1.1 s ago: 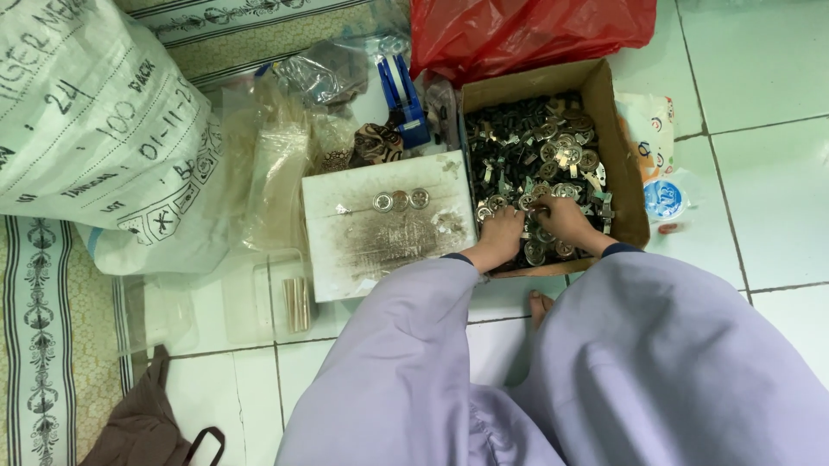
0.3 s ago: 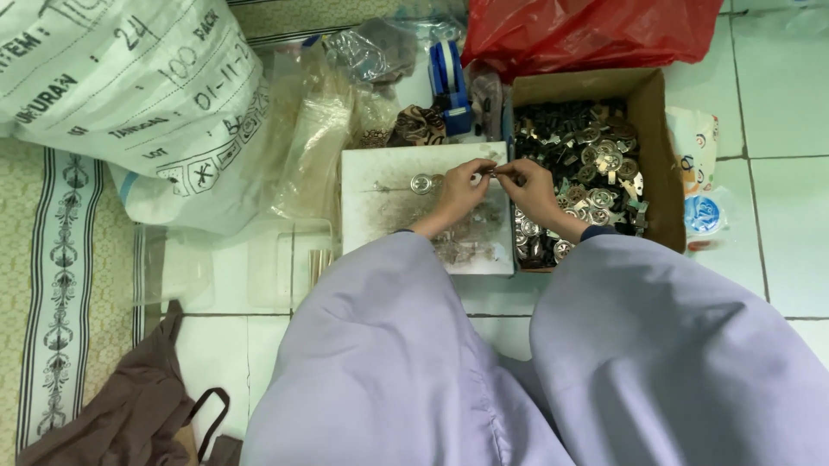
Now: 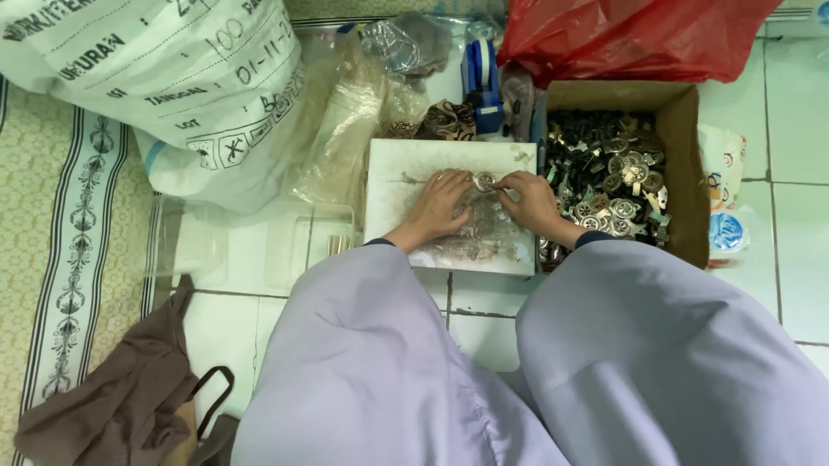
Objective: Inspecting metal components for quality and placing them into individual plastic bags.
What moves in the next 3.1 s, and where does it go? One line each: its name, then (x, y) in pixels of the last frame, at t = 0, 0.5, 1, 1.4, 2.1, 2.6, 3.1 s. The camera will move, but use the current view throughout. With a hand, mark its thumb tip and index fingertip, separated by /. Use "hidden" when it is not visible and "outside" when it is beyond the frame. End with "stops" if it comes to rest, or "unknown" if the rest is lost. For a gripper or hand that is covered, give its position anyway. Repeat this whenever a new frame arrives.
round metal component: (496, 186) (479, 193) stops
left hand: (470, 207)/(473, 181) (474, 216)/(471, 186) (473, 216)/(468, 182) (485, 209)/(484, 175) (567, 235)/(580, 198) (543, 227)/(548, 217) (564, 227)/(561, 206)
right hand: (499, 190)/(496, 187) (490, 205)/(483, 193) (490, 203)/(484, 190) (504, 195)/(497, 179) (581, 242)/(591, 203) (582, 238)/(587, 213) (590, 225)/(586, 215)

